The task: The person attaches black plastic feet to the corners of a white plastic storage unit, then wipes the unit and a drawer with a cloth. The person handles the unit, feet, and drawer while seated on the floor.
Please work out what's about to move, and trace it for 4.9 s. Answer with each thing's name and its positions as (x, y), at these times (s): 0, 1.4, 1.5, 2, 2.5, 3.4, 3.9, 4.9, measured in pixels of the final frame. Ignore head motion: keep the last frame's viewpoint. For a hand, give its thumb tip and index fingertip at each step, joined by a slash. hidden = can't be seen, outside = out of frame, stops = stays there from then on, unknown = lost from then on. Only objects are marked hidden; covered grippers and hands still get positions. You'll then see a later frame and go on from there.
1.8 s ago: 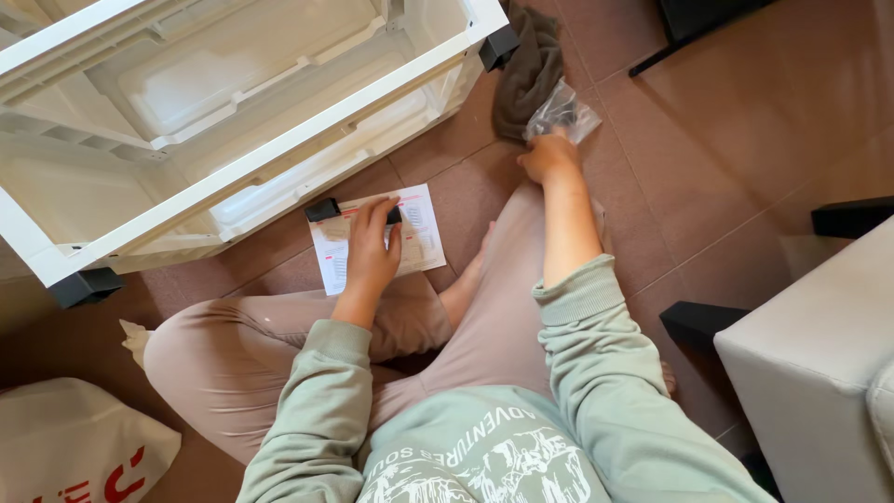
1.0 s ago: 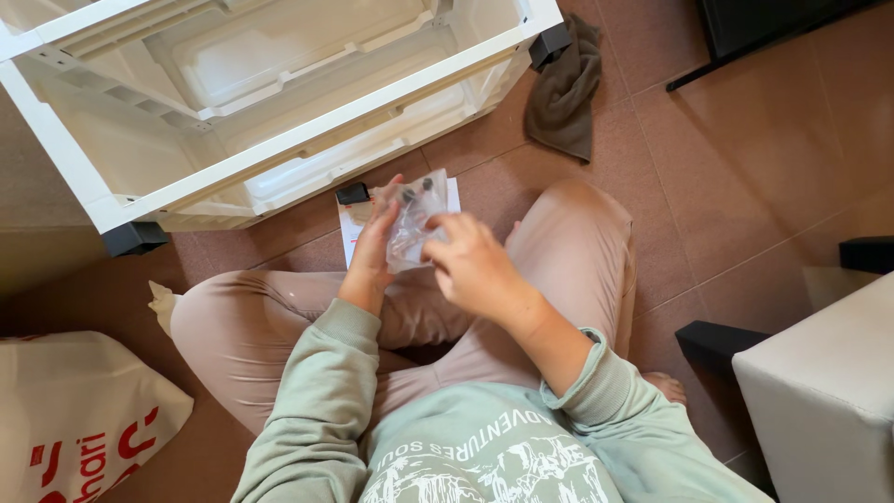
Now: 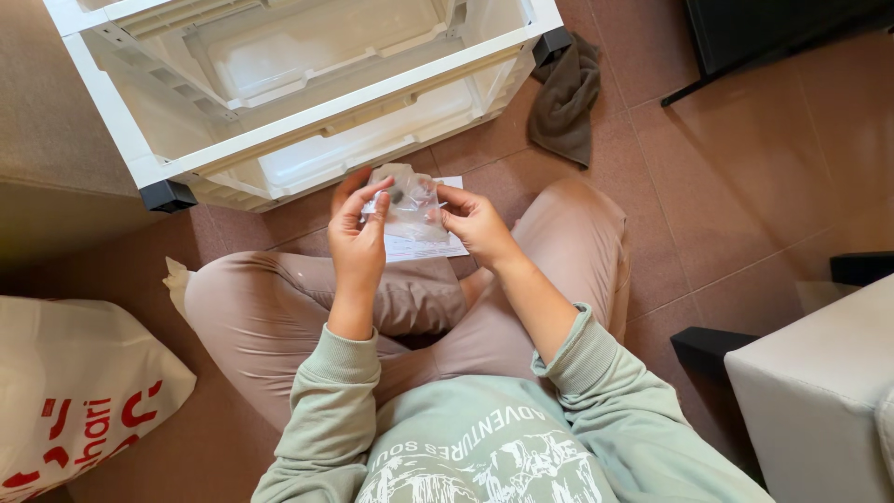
small clear plastic bag: (407, 205) (484, 179) (515, 156) (540, 107) (545, 112) stops
black plastic foot: hidden (412, 214) (412, 214) (424, 196) (431, 195) (430, 208) (429, 209) (438, 209)
small black wheel: hidden hidden hidden hidden (475, 176) (443, 204) (442, 205) (471, 192)
left hand: (388, 194)/(390, 179) (468, 194)/(458, 161) (469, 193)/(441, 149) (412, 210)/(405, 183) (430, 212)/(423, 191) (435, 223)/(429, 201) (437, 224)/(431, 201) (450, 231)/(428, 199)
right hand: (430, 215)/(422, 189) (485, 186)/(489, 188) (514, 161)/(519, 164) (569, 96)/(570, 110) (474, 179)/(467, 166) (440, 213)/(441, 198) (443, 211)/(441, 198) (461, 203)/(460, 189)

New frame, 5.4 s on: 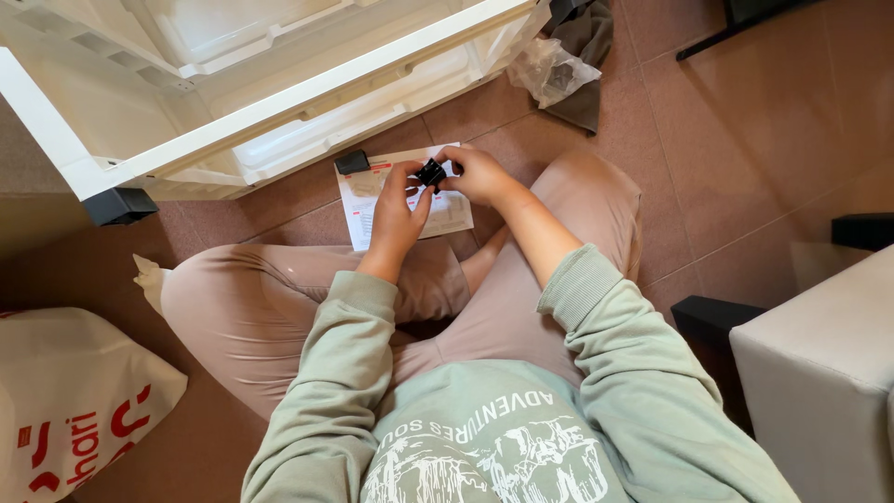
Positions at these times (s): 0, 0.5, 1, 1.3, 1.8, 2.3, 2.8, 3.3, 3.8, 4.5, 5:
black plastic foot: (430, 173) (445, 193) (468, 169) (462, 170) (465, 170) (464, 174) (464, 173) (462, 173) (454, 184) (444, 180) (438, 178)
small black wheel: (455, 167) (447, 175) (439, 184) (435, 171) (439, 171) (446, 175) (447, 175) (446, 172) hidden hidden hidden
left hand: (431, 190)/(419, 167) (436, 198)/(434, 184) (443, 200)/(438, 174) (441, 181)/(435, 164) (436, 176)/(436, 159) (445, 183)/(442, 170) (448, 187)/(442, 168) (444, 183)/(441, 171) (439, 180)/(449, 181) (438, 191)/(438, 179) (435, 212)/(429, 160)
right hand: (443, 188)/(438, 165) (446, 197)/(457, 192) (471, 170)/(478, 164) (470, 169)/(462, 167) (484, 178)/(466, 163) (479, 184)/(463, 169) (480, 188)/(462, 167) (473, 183)/(462, 168) (448, 180)/(454, 159) (453, 195)/(444, 166) (449, 185)/(450, 174)

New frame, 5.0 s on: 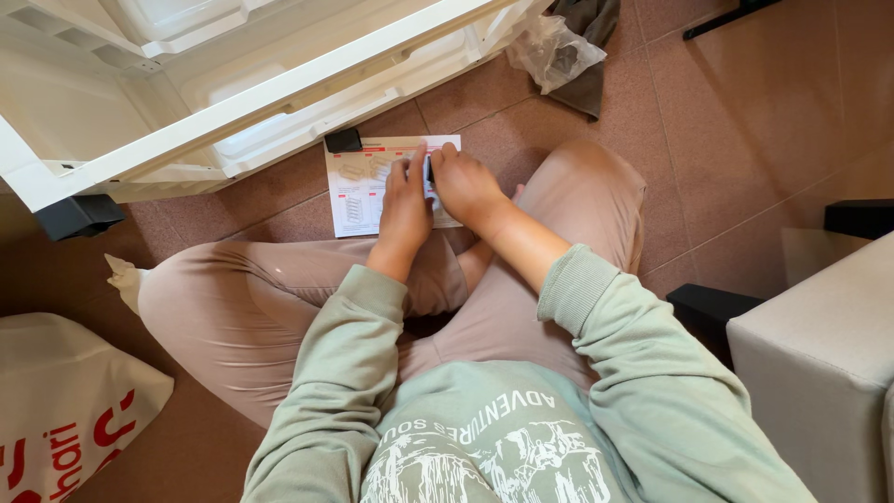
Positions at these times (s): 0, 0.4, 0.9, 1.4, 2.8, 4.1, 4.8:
white plastic storage unit: (240, 64) (240, 64) (240, 64) (240, 64) (240, 64) outside outside
black plastic foot: (430, 169) hidden hidden hidden (458, 80) (498, 81) (490, 86)
left hand: (427, 203)/(421, 150) (420, 182)/(424, 163) (421, 183)/(424, 162) (420, 172)/(421, 165) (439, 56)/(430, 10) (485, 51)/(475, 48) (494, 100)/(482, 55)
right hand: (442, 175)/(442, 163) (437, 181)/(439, 169) (438, 181)/(436, 169) (438, 178)/(435, 170) (463, 68)/(459, 82) (495, 104)/(515, 36) (485, 102)/(487, 52)

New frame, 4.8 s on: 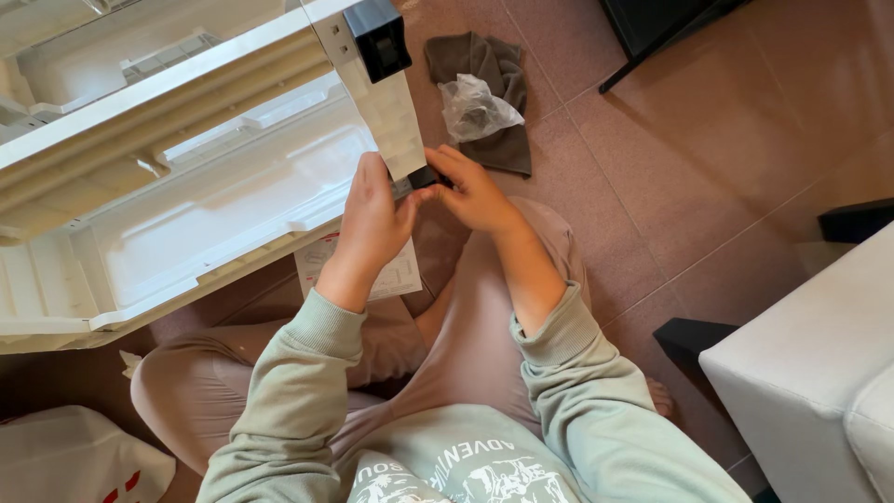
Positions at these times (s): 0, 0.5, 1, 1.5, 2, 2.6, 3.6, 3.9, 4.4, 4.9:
white plastic storage unit: (182, 154) (188, 141) (174, 149) (164, 193) stops
black plastic foot: (425, 177) (422, 140) stops
black plastic foot: (291, 231) (291, 231) (291, 231) (294, 235) (307, 248) (332, 270) (344, 257) (349, 257) (353, 256) (356, 258)
small black wheel: (468, 160) (471, 156) (430, 182) (387, 208) (365, 234) (362, 258) (380, 242) hidden hidden hidden
left hand: (418, 193)/(395, 163) (404, 134)/(397, 134) (395, 132)/(389, 124) (323, 251)/(295, 224) (342, 248)/(318, 232) (368, 266)/(345, 247) (369, 262)/(354, 244) (362, 260)/(351, 240) (366, 263)/(347, 238) (370, 263)/(355, 244)
right hand: (420, 192)/(415, 152) (451, 156)/(453, 138) (455, 158)/(446, 160) (385, 217)/(378, 207) (372, 242)/(369, 228) (370, 266)/(363, 253) (384, 246)/(383, 237) (388, 249)/(384, 235) (391, 253)/(377, 232) (396, 252)/(379, 235)

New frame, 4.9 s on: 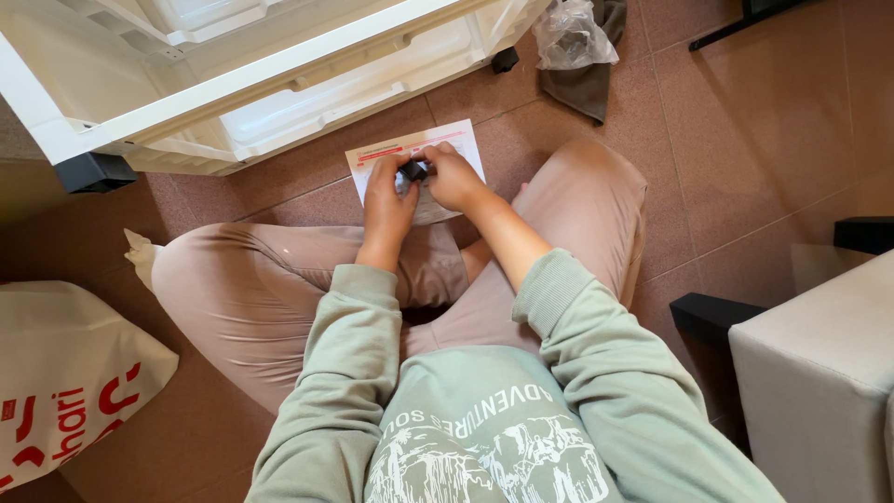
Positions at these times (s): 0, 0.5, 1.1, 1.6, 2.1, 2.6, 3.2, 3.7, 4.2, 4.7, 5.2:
white plastic storage unit: (257, 50) (257, 50) (257, 50) (257, 50) (257, 50) (257, 50) (257, 50) (257, 50) (257, 50) outside (278, 19)
black plastic foot: (413, 170) (406, 167) (403, 167) (422, 184) (418, 180) (416, 176) (426, 172) (416, 152) (402, 167) (269, 200) (278, 189)
left hand: (414, 183)/(405, 157) (417, 183)/(395, 138) (367, 181)/(340, 146) (366, 174)/(337, 143) (369, 173)/(342, 140) (372, 173)/(346, 141) (383, 178)/(381, 156) (406, 176)/(402, 163) (175, 222)/(111, 197) (218, 169)/(184, 137) (235, 175)/(171, 132)
right hand: (434, 178)/(420, 157) (410, 175)/(423, 167) (411, 180)/(419, 165) (425, 194)/(438, 185) (420, 190)/(435, 181) (417, 186)/(432, 177) (420, 183)/(438, 174) (428, 163)/(419, 145) (409, 173)/(398, 149) (282, 209)/(283, 182) (281, 200)/(300, 179)

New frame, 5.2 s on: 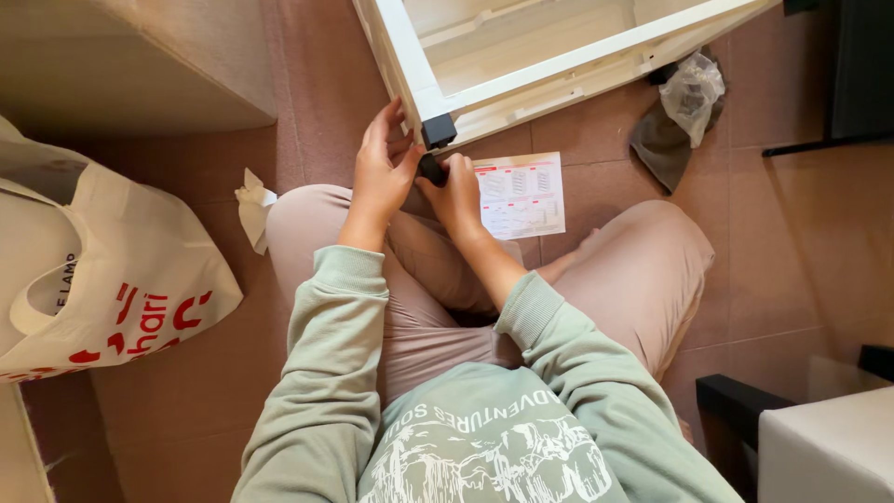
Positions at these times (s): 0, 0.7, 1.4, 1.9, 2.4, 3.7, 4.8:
white plastic storage unit: (545, 39) (533, 41) (526, 42) (520, 35) (530, 30) outside outside
black plastic foot: (433, 170) (433, 164) (432, 159) (429, 155) (428, 149) (445, 151) hidden
left hand: (420, 146)/(393, 94) (416, 143)/(388, 75) (413, 146)/(385, 74) (413, 151)/(386, 83) (410, 150)/(388, 89) outside outside
right hand: (420, 182)/(445, 170) (432, 181)/(440, 166) (430, 176)/(439, 162) (426, 174)/(440, 123) (427, 162)/(441, 137) outside (795, 31)/(791, 25)

